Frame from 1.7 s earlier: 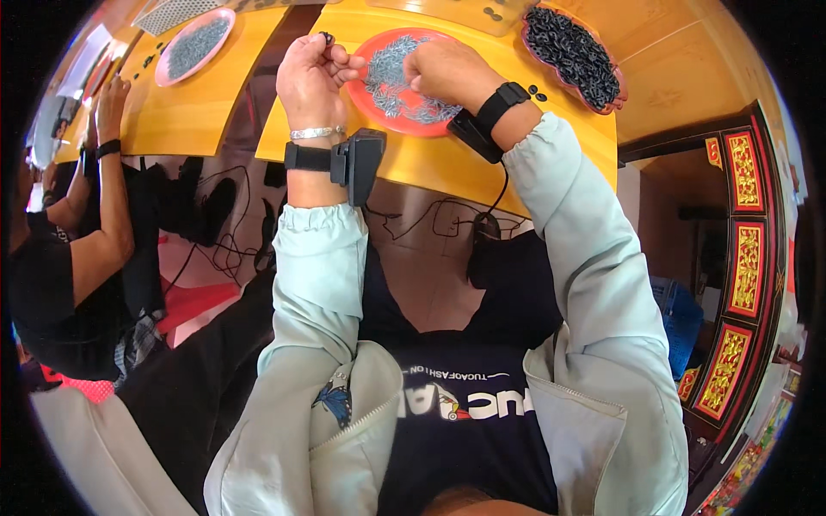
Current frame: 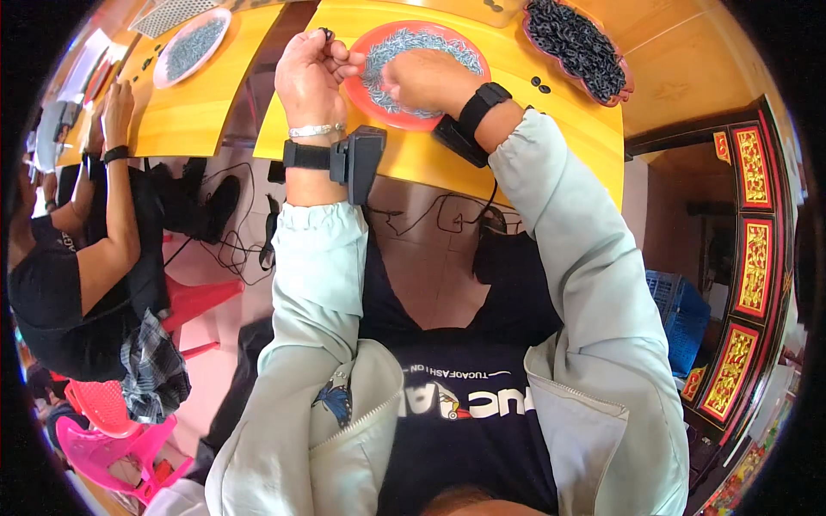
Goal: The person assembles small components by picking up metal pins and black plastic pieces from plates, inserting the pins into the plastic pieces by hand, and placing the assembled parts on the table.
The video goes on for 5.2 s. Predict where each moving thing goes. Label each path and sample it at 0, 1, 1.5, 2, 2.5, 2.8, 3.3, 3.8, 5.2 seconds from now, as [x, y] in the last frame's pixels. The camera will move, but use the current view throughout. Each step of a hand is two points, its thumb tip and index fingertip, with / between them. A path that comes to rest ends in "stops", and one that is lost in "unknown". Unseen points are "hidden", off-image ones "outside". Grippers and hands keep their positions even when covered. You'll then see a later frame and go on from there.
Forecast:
black oval plastic piece: [327, 36] hidden hidden [439, 76] [437, 75] [439, 74] [440, 74] [424, 69] [430, 73]
left hand: [312, 34]/[327, 37] [399, 65]/[409, 72] [423, 73]/[432, 80] [432, 76]/[436, 84] [431, 78]/[432, 84] [433, 78]/[435, 83] [435, 78]/[437, 82] [421, 71]/[429, 77] [425, 76]/[432, 84]
right hand: [397, 92]/[398, 86] [466, 64]/[457, 61] [461, 70]/[452, 67] [458, 78]/[451, 75] [456, 80]/[450, 79] [455, 78]/[449, 77] [452, 77]/[449, 76] [457, 72]/[443, 60] [476, 78]/[471, 71]

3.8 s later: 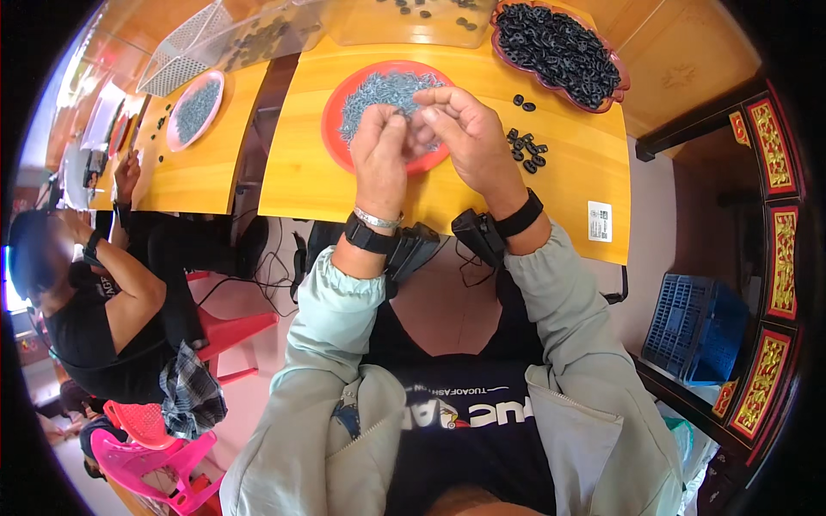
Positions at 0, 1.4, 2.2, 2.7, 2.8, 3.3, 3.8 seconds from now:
black oval plastic piece: [518, 99] [518, 99] [495, 102] [477, 104] [473, 106] [447, 112] [442, 111]
left hand: [397, 117]/[406, 121] [400, 122]/[409, 129] [384, 112]/[390, 118] [396, 116]/[403, 122] [397, 116]/[404, 123] [406, 122]/[413, 127] [414, 125]/[419, 129]
right hand: [431, 112]/[416, 101] [450, 115]/[446, 107] [518, 106]/[512, 100] [490, 105]/[471, 89] [487, 108]/[466, 91] [459, 117]/[444, 100] [455, 119]/[444, 102]

